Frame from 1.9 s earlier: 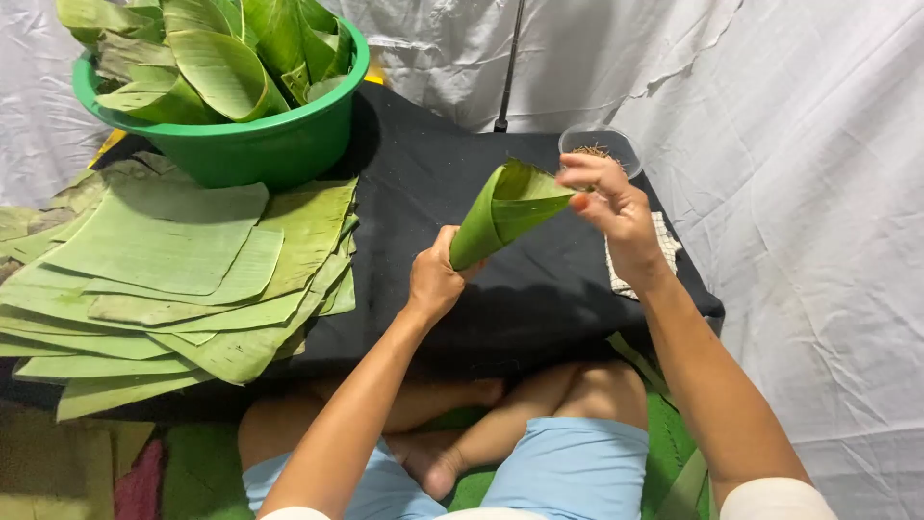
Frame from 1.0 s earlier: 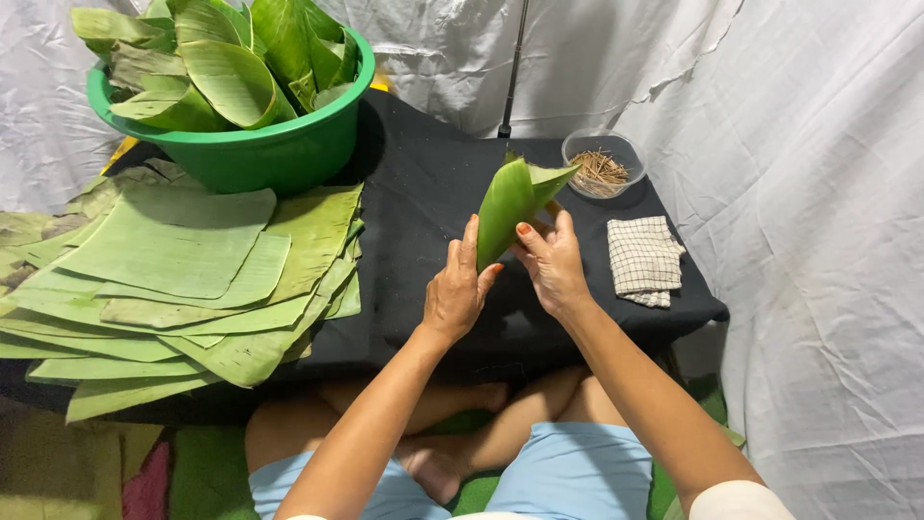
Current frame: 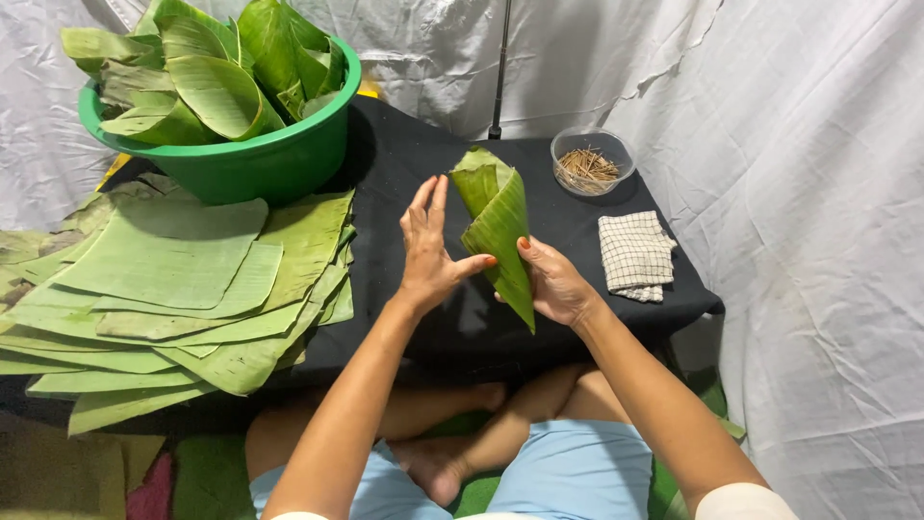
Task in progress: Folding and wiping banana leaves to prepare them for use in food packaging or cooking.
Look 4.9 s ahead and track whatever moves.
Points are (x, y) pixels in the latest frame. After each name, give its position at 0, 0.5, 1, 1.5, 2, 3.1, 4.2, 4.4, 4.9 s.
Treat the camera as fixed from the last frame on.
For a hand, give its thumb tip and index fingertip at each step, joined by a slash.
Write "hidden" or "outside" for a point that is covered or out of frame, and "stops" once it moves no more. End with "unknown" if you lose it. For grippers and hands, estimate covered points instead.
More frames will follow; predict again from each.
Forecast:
rolled banana leaf cone: (498, 228) (488, 235) (487, 244) (482, 233) (516, 187) (525, 168) stops
left hand: (499, 261)/(446, 174) (490, 254)/(436, 163) (476, 270)/(474, 241) (469, 244)/(459, 232) (506, 192)/(503, 185) (518, 168)/(507, 166) (524, 178)/(514, 176) stops
right hand: (522, 240)/(501, 230) (493, 267)/(486, 250) (498, 291)/(503, 276) (543, 242)/(541, 231) (587, 184)/(582, 176) (582, 193)/(582, 191) (549, 178)/(546, 173) (544, 181)/(542, 177) (537, 186)/(539, 183)

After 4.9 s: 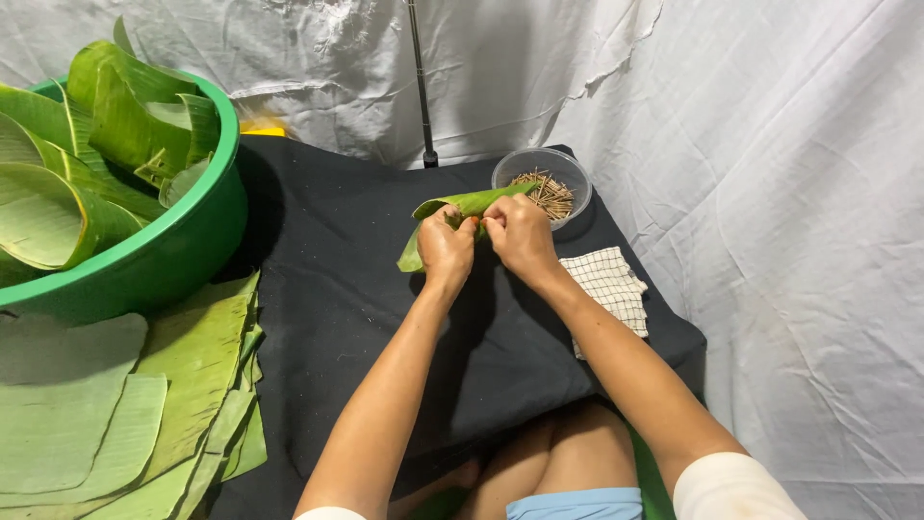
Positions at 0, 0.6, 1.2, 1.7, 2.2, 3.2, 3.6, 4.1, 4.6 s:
rolled banana leaf cone: (468, 208) (477, 211) (474, 214) (470, 229) (469, 235) (429, 263) (410, 281) (382, 285) (398, 311)
small wooden toothpick: (482, 220) (483, 224) (481, 229) (473, 233) (470, 239) (427, 277) hidden hidden hidden
left hand: (472, 221)/(465, 220) (468, 220)/(463, 216) (470, 223)/(464, 218) (462, 228)/(449, 216) (441, 252)/(443, 217) (405, 271)/(387, 261) (402, 288)/(342, 255) (412, 303)/(337, 281) (413, 337)/(375, 284)
right hand: (487, 225)/(489, 222) (489, 228)/(487, 220) (485, 226)/(492, 214) (539, 216)/(521, 203) (552, 226)/(544, 212) (511, 280)/(510, 262) (499, 300)/(495, 282) (455, 341)/(455, 320) (439, 334)/(434, 311)

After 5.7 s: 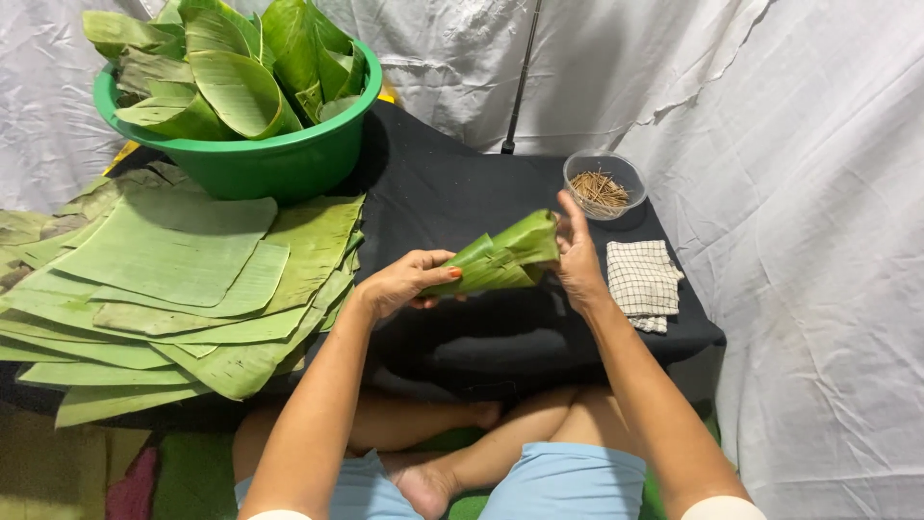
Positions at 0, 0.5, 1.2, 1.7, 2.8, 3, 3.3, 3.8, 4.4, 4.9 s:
rolled banana leaf cone: (498, 260) (503, 263) (487, 241) (474, 269) (358, 272) (373, 267) (397, 246) (404, 231) (362, 152) outside
left hand: (461, 272)/(470, 267) (440, 268)/(446, 265) (413, 247)/(417, 231) (398, 246)/(402, 231) (295, 239)/(285, 217) (319, 243)/(308, 215) (340, 249)/(342, 229) (340, 257)/(343, 237) (343, 212)/(335, 187) (324, 64)/outside
right hand: (519, 255)/(561, 193) (552, 224)/(550, 214) (539, 233)/(535, 223) (513, 250)/(505, 224) (449, 242)/(449, 210) (466, 224)/(469, 204) (496, 203)/(496, 191) (480, 218)/(480, 202) (452, 128)/(449, 121) outside

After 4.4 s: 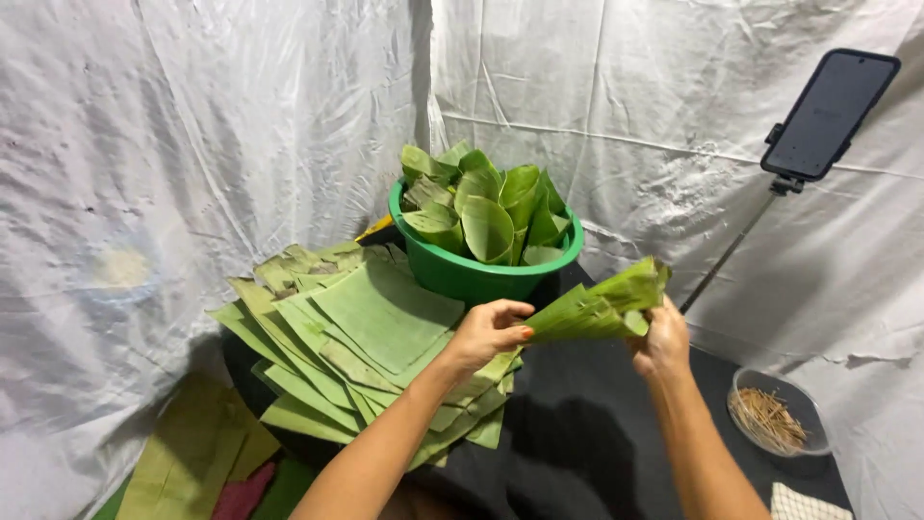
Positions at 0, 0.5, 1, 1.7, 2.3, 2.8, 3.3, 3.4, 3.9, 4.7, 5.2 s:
rolled banana leaf cone: (599, 308) (591, 167) (527, 184) (492, 204) stops
pale banana leaf cone: (543, 256) (543, 256) (543, 256) (542, 253) (550, 201) (543, 221) (537, 215) (540, 219) (518, 236) stops
green plastic basin of leaf cones: (485, 246) (485, 246) (485, 246) (485, 246) (485, 246) (485, 246) (485, 246) (485, 246) (486, 242) (494, 234) (500, 231)
left hand: (534, 333)/(531, 308) (566, 218)/(558, 121) (512, 215)/(518, 204) (508, 205)/(485, 210) (504, 208)/(482, 221) (514, 217)/(494, 212) (488, 239)/(488, 212) (485, 235)/(486, 205) (457, 252)/(411, 234) (410, 209)/(412, 192) (404, 214)/(384, 194)
right hand: (647, 293)/(646, 286) (629, 147)/(628, 140) (542, 170)/(537, 170) (552, 251)/(566, 245) (571, 194)/(571, 190) (548, 212)/(545, 207) (536, 229)/(534, 227) (550, 216)/(545, 212) (577, 240)/(582, 240) (533, 265)/(549, 275) (527, 270)/(534, 277)

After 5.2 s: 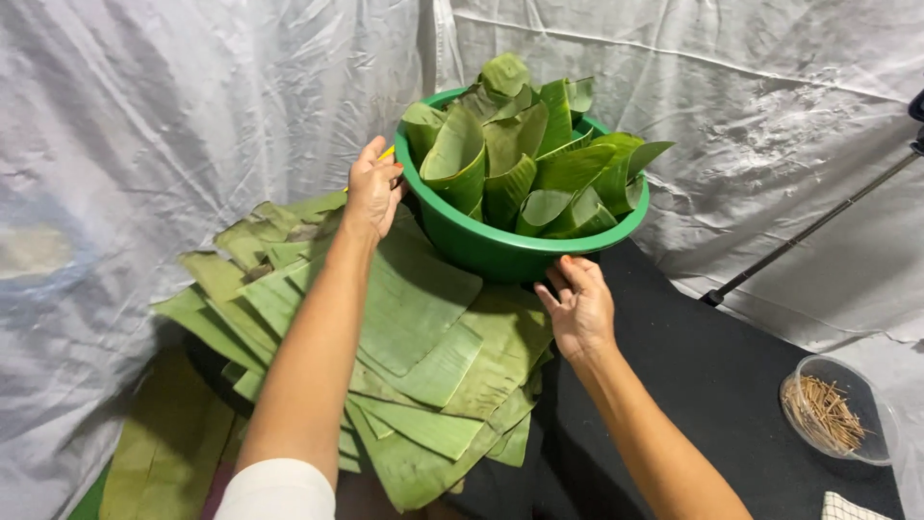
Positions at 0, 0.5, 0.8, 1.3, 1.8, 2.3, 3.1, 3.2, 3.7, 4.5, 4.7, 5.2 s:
flat square banana leaf piece: (404, 293) (404, 288) (397, 291) (412, 327) (516, 370) (667, 424) (712, 473) (709, 469) (694, 465) (685, 464) (696, 467) (687, 464)
white checkered cloth: (855, 508) (855, 508) (855, 508) (855, 508) (855, 508) (855, 508) outside outside (662, 431) (713, 390) (622, 391) (714, 433)
left hand: (402, 166)/(376, 137) (341, 269)/(342, 247) (320, 284)/(318, 253) (323, 309)/(331, 280) (414, 385)/(441, 351) (560, 436)/(582, 414) (631, 462)/(633, 407) (630, 479)/(636, 409) (605, 486)/(620, 409) stops
right hand: (564, 255)/(572, 262) (483, 297)/(483, 277) (475, 313)/(470, 287) (503, 362)/(492, 322) (616, 410)/(608, 369) (770, 473)/(767, 430) outside/(867, 497) outside/(854, 504) (688, 449)/(675, 405) (714, 430)/(699, 389) (629, 403)/(617, 376) (718, 434)/(710, 409)

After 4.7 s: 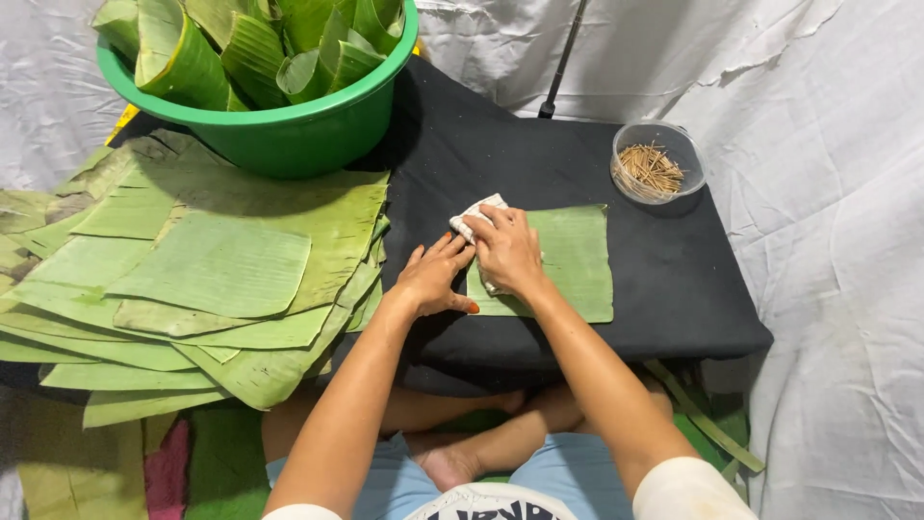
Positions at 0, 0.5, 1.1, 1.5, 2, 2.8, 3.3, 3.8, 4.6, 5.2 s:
white checkered cloth: (492, 238) (576, 239) (500, 272) (592, 266) (492, 251) (504, 253) (583, 260) (501, 239) (577, 237) (577, 241)
right hand: (481, 240)/(464, 222) (562, 233)/(552, 216) (489, 276)/(477, 249) (578, 264)/(572, 242) (483, 254)/(470, 231) (511, 258)/(489, 235) (572, 262)/(565, 239) (494, 240)/(478, 226) (560, 233)/(560, 215) (624, 239)/(622, 223)

